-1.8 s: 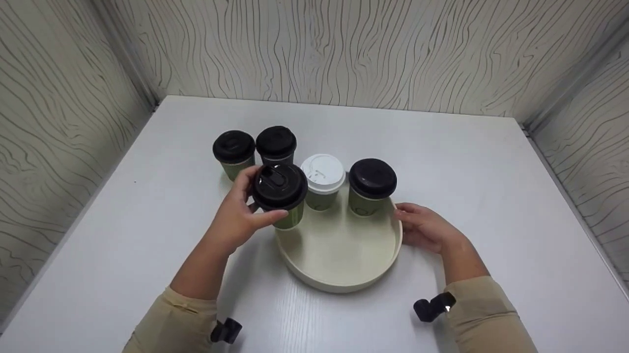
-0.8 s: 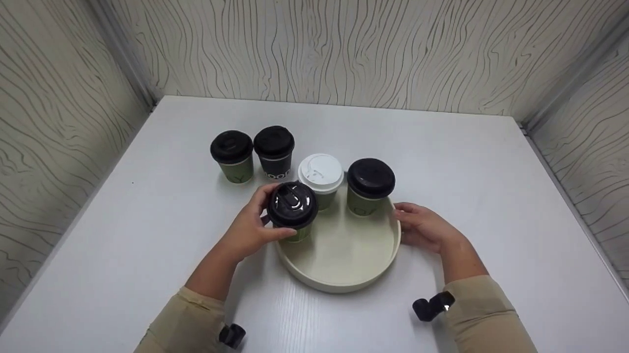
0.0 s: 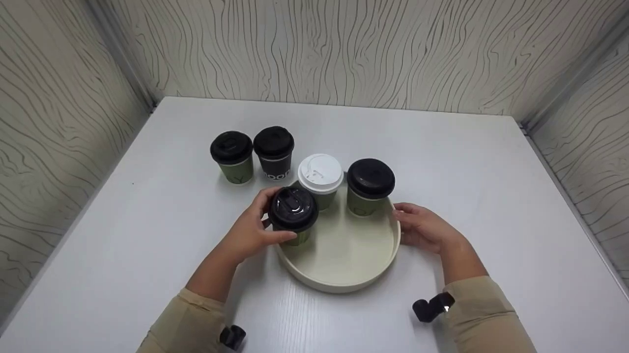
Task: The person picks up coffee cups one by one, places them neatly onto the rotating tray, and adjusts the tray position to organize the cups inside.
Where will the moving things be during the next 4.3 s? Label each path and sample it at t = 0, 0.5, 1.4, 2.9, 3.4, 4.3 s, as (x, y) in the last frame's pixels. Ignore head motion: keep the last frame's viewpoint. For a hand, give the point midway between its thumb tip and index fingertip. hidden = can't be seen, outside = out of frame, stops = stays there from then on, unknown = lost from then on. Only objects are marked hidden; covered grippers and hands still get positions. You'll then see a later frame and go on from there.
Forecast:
green cup with black spouted lid: (295, 214) (295, 214) (293, 209) (295, 197) stops
green cup with white lid: (320, 180) (320, 180) (325, 180) (336, 179) stops
green cup with wide matte black lid: (370, 186) (370, 186) (374, 190) (382, 201) stops
left hand: (298, 220) (294, 218) (275, 202) (266, 198) (265, 199) (261, 195)
right hand: (396, 219) (396, 220) (398, 225) (400, 233) (399, 222) (399, 220)

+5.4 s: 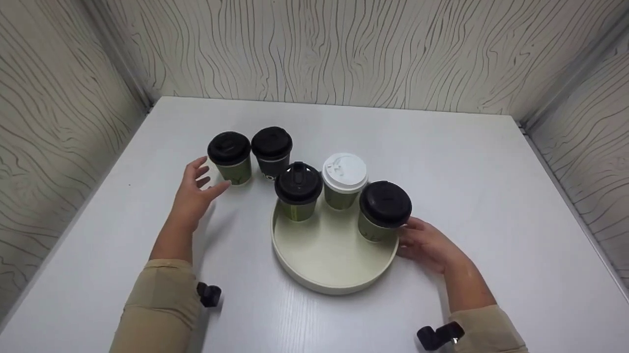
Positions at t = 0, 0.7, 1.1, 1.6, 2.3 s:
left hand: (226, 177) (224, 159) (232, 156) stops

